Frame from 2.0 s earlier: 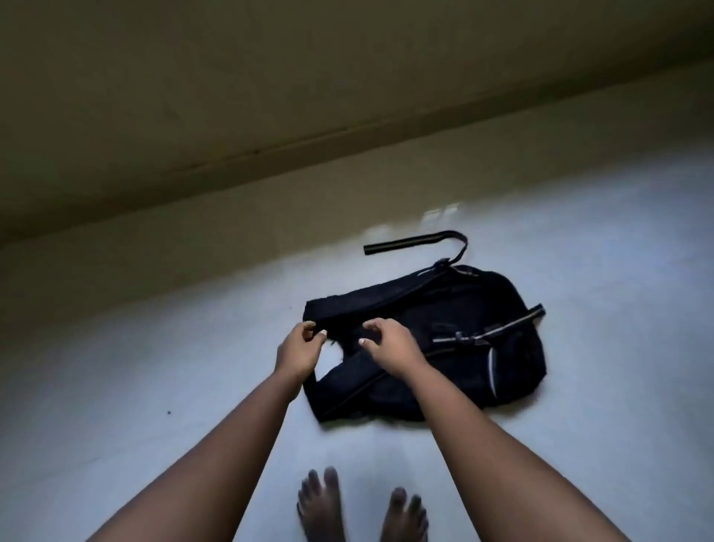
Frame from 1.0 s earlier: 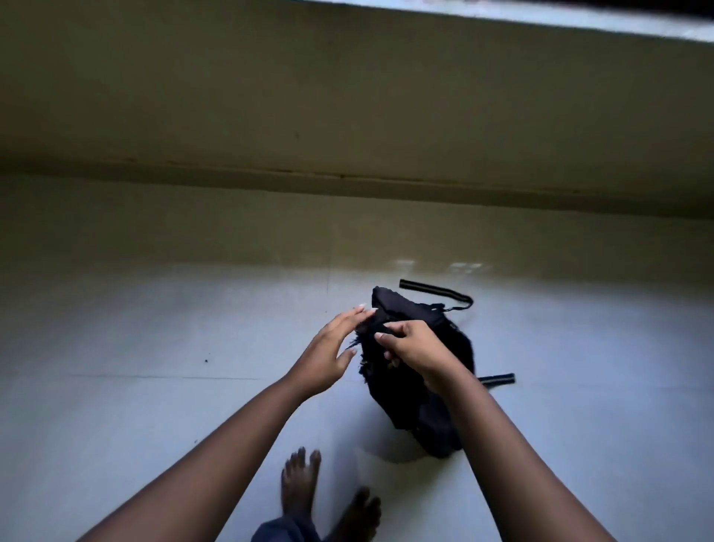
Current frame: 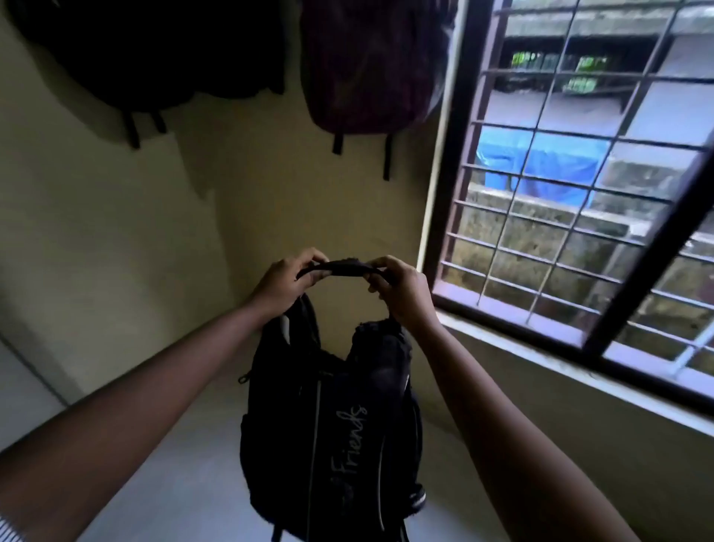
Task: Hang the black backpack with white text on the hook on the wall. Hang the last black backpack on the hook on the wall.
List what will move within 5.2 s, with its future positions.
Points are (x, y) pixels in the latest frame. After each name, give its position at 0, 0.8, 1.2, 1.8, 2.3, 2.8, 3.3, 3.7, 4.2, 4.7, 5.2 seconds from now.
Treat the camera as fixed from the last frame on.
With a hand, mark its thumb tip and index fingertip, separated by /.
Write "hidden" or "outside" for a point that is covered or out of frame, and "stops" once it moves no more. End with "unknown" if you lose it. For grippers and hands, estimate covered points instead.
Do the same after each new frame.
black backpack with white text: (332, 430) (262, 98) (265, 30) outside outside outside outside outside stops
left hand: (318, 261)/(322, 263) outside outside outside outside outside outside (162, 5)/(161, 8) (65, 244)/(73, 249) outside outside
right hand: (362, 265)/(360, 262) outside outside outside outside outside outside (228, 8)/(232, 25) (154, 209)/(159, 226) outside/(21, 467) outside

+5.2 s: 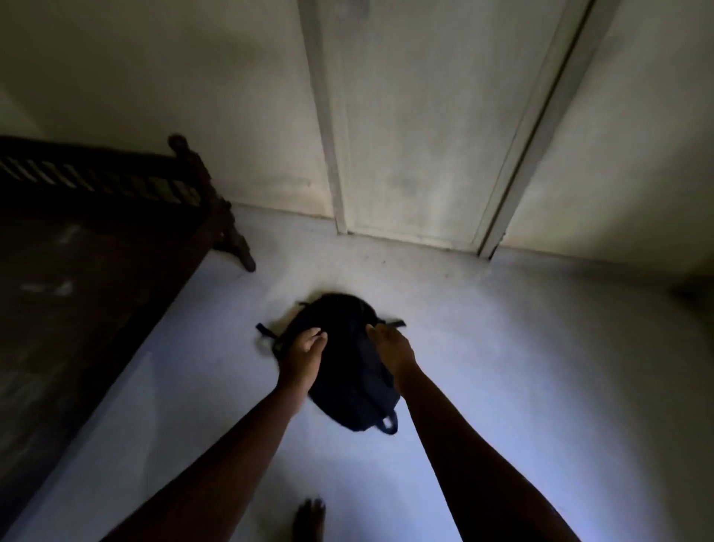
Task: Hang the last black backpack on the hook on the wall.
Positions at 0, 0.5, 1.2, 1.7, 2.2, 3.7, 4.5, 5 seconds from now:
black backpack with grey piping: (346, 363) (346, 363) (354, 348) (377, 409) (425, 404) outside hidden hidden
left hand: (325, 339)/(323, 333) (349, 393)/(354, 385) (351, 341)/(351, 337) (358, 311)/(357, 312) (469, 357)/(474, 325) unknown
right hand: (364, 333)/(364, 343) (352, 413)/(365, 399) (356, 346)/(356, 335) (384, 323)/(385, 336) (490, 306)/(469, 316) unknown

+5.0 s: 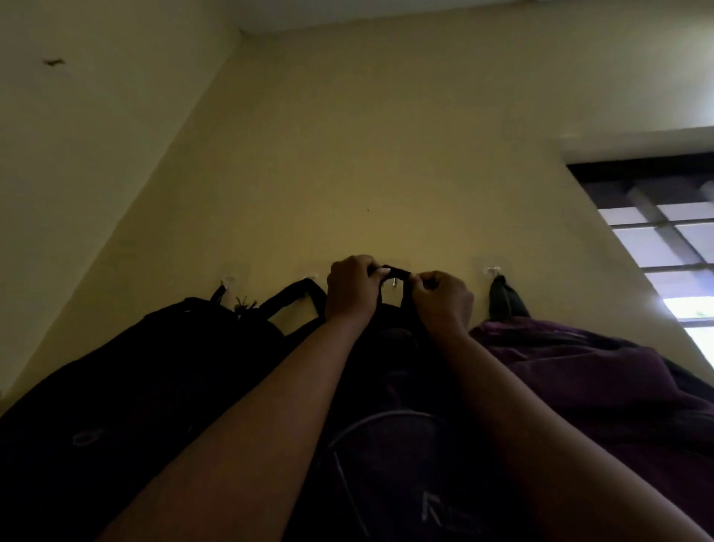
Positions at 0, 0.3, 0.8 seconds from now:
left hand: (385, 263)/(378, 270) (388, 262)/(380, 267) (391, 285)/(375, 291)
right hand: (416, 272)/(414, 276) (416, 268)/(415, 270) (414, 286)/(417, 288)

